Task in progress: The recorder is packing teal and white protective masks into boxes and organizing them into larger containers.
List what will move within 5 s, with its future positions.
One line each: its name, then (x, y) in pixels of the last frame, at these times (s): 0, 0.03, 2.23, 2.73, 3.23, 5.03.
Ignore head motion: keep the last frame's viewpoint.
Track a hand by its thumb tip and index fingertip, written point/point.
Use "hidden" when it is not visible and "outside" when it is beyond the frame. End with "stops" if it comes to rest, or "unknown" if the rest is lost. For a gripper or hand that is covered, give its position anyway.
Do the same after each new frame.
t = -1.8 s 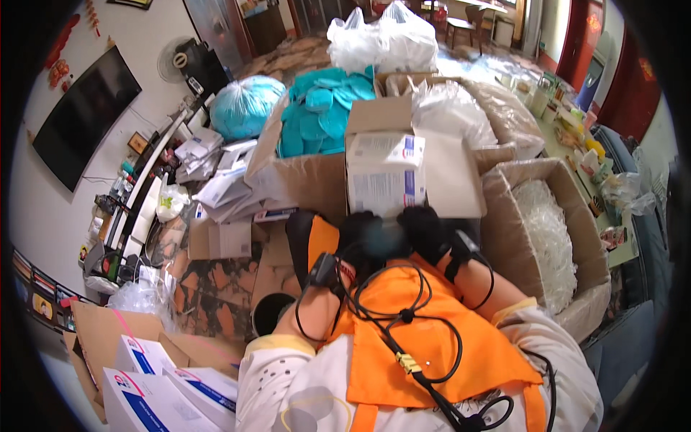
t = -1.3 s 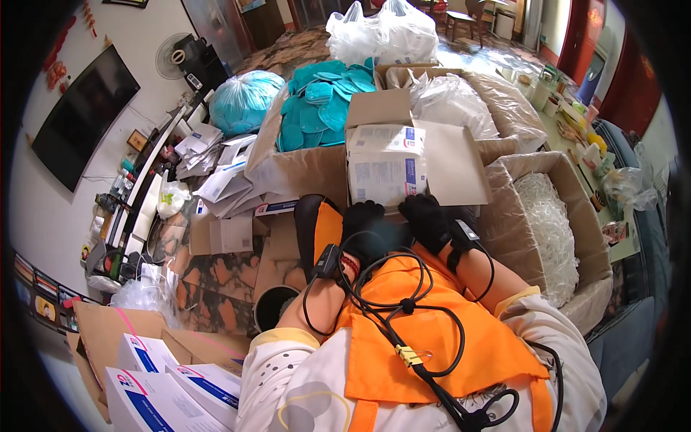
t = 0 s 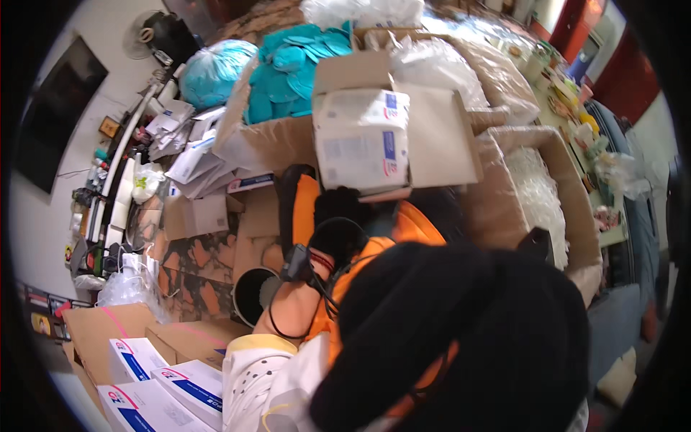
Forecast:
left hand: (373, 215)/(365, 211) (372, 215)/(364, 211) (366, 208)/(361, 202) (371, 215)/(363, 210) (380, 205)/(366, 205) (366, 141)/(359, 146)
right hand: (505, 414)/(435, 425) outside unknown

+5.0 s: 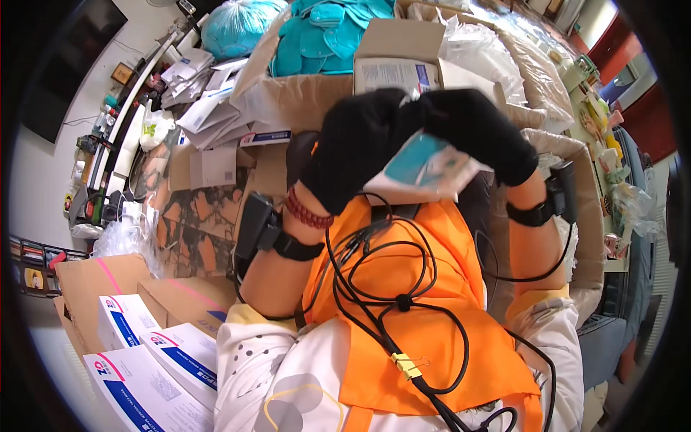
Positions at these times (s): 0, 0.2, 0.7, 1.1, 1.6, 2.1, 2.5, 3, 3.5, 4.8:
small open cardboard mask box: (402, 86) (402, 86) (402, 86) (402, 86) (405, 119) (405, 111) (409, 113) (406, 110) (414, 107) (406, 112)
teal mask in white packet: (423, 162) (427, 140) (385, 157) (410, 186) (467, 201) (478, 215) (445, 193) (444, 190) (455, 185) (457, 246)
teal mask in white packet: hidden hidden hidden (402, 121) (402, 121) (402, 121) (402, 121) (402, 121) (402, 121) (408, 134)
left hand: (418, 114)/(406, 117) (433, 75)/(417, 79) (383, 102)/(384, 105) (335, 161)/(330, 167) (393, 216)/(384, 206) (400, 203)/(386, 192) (396, 190)/(391, 187) (398, 193)/(391, 186) (380, 203)/(387, 196) (378, 156)/(379, 128)
right hand: (417, 122)/(413, 121) (432, 96)/(420, 85) (397, 178)/(382, 161) (429, 178)/(432, 164) (415, 217)/(416, 212) (423, 213)/(408, 190) (449, 166)/(435, 126) (446, 167)/(441, 123) (457, 159)/(454, 115) (467, 251)/(449, 217)

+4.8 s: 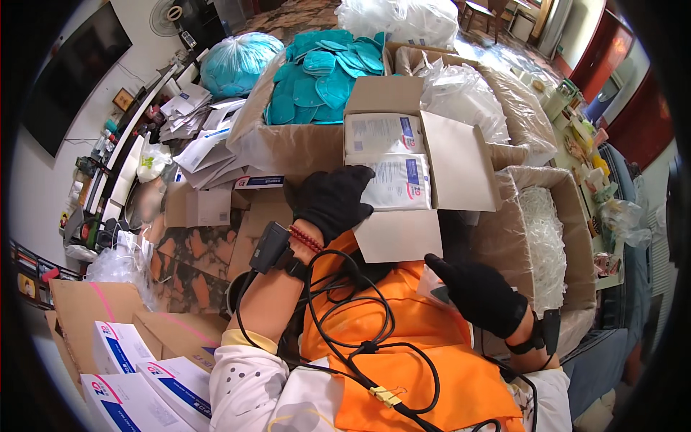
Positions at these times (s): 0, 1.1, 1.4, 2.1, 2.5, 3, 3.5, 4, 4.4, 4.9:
teal mask in white packet: (441, 286) (424, 297) (424, 297) (424, 297) (424, 297) (424, 297) (424, 297) (424, 297) hidden hidden
teal mask in white packet: (395, 181) (398, 219) (393, 242) (393, 269) (399, 281) (415, 280) (415, 280) (415, 280) (415, 280) hidden
teal mask in white packet: hidden (395, 175) (395, 175) (395, 175) (395, 175) (386, 178) (376, 178) (391, 214) (389, 238) (391, 269)
left hand: (367, 203)/(368, 175) (385, 191)/(379, 186) (387, 206)/(385, 203) (336, 189)/(338, 184) (352, 200)/(354, 180) (343, 199)/(348, 183) (341, 191)/(345, 179) (382, 191)/(377, 190) (383, 189)/(385, 197) (341, 186)/(335, 191)
right hand: (452, 289)/(433, 259) (407, 237)/(403, 194) (403, 215)/(403, 208) (391, 290)/(386, 278) (392, 282)/(388, 273) (381, 214)/(377, 180) (383, 193)/(378, 177) (391, 192)/(391, 188) (391, 218)/(391, 216) (394, 300)/(399, 295)

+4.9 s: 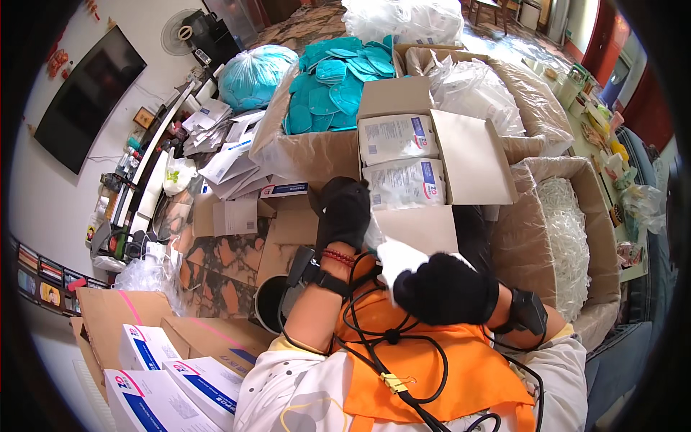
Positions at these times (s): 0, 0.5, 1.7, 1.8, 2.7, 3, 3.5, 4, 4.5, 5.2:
teal mask in white packet: (408, 265) (427, 266) (428, 270) (428, 270) hidden hidden hidden hidden hidden hidden
teal mask in white packet: (405, 184) (405, 184) (397, 189) (405, 211) (397, 248) (398, 265) (422, 267) stops
teal mask in white packet: hidden hidden hidden hidden (400, 188) (400, 188) (400, 188) (400, 182) (411, 183) (406, 224)
left hand: (365, 189)/(359, 194) (378, 186)/(374, 177) (387, 186)/(376, 169) (396, 187)/(391, 181) (387, 191)/(384, 187) (367, 191)/(362, 185) (394, 211)/(388, 210) (392, 207)/(389, 207) (394, 181)/(377, 156) (403, 188)/(400, 182)
right hand: (412, 295)/(417, 291) (392, 276)/(386, 272) (429, 168)/(423, 163) (430, 181)/(421, 175) (400, 259)/(400, 256) (415, 270)/(415, 262) (418, 196)/(411, 184) (410, 199)/(401, 177) (435, 157)/(426, 152) (408, 201)/(411, 201)

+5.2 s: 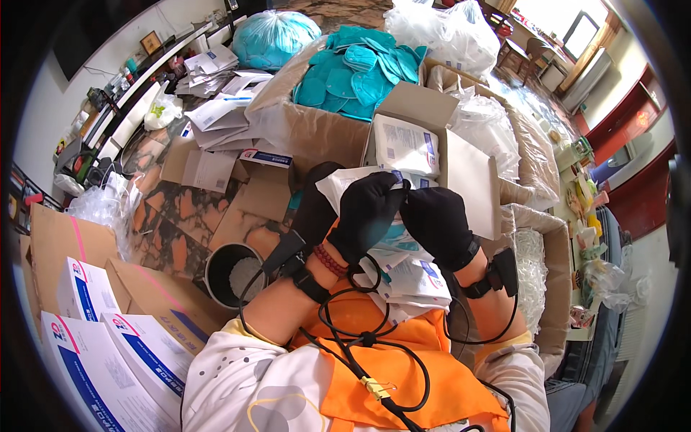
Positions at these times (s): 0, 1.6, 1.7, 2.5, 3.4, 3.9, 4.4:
teal mask in white packet: (397, 229) (385, 265) (387, 267) (405, 269) (409, 274) (409, 274) hidden
teal mask in white packet: (348, 188) (374, 187) (375, 186) (327, 181) (392, 229) (392, 236) (372, 252)
left hand: (402, 192)/(398, 186) (369, 180)/(361, 185) (374, 180)/(364, 184) (293, 186)/(300, 172) (396, 201)/(402, 194) (406, 204)/(403, 206) (363, 190)/(363, 184)
right hand: (404, 207)/(406, 207) (384, 293)/(387, 289) (388, 293)/(390, 290) (364, 302)/(362, 278) (420, 217)/(419, 210) (402, 216)/(403, 211) (374, 274)/(379, 272)

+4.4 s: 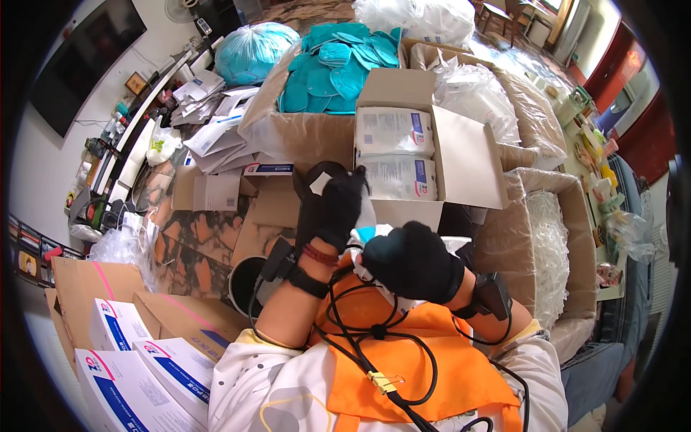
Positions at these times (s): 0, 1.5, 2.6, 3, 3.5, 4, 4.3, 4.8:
teal mask in white packet: (378, 243) (410, 248) (410, 248) (410, 248) hidden hidden hidden hidden
teal mask in white packet: (399, 177) (390, 157) (411, 213) (404, 210) (408, 238) (396, 233) (401, 255) (408, 242)
teal mask in white packet: hidden hidden (390, 172) (390, 172) (390, 172) (390, 172) (390, 172) (393, 188)
left hand: (358, 183)/(358, 177) (367, 178)/(354, 151) (412, 197)/(408, 195) (400, 183)/(398, 183) (397, 186)/(402, 187) (375, 182)/(379, 170) (339, 171)/(339, 163) (365, 208)/(376, 187)
right hand: (375, 265)/(380, 262) (423, 161)/(420, 156) (407, 201)/(408, 201) (400, 198)/(402, 194) (407, 202)/(409, 203) (394, 254)/(398, 251) (402, 289)/(405, 283) (376, 267)/(368, 244)

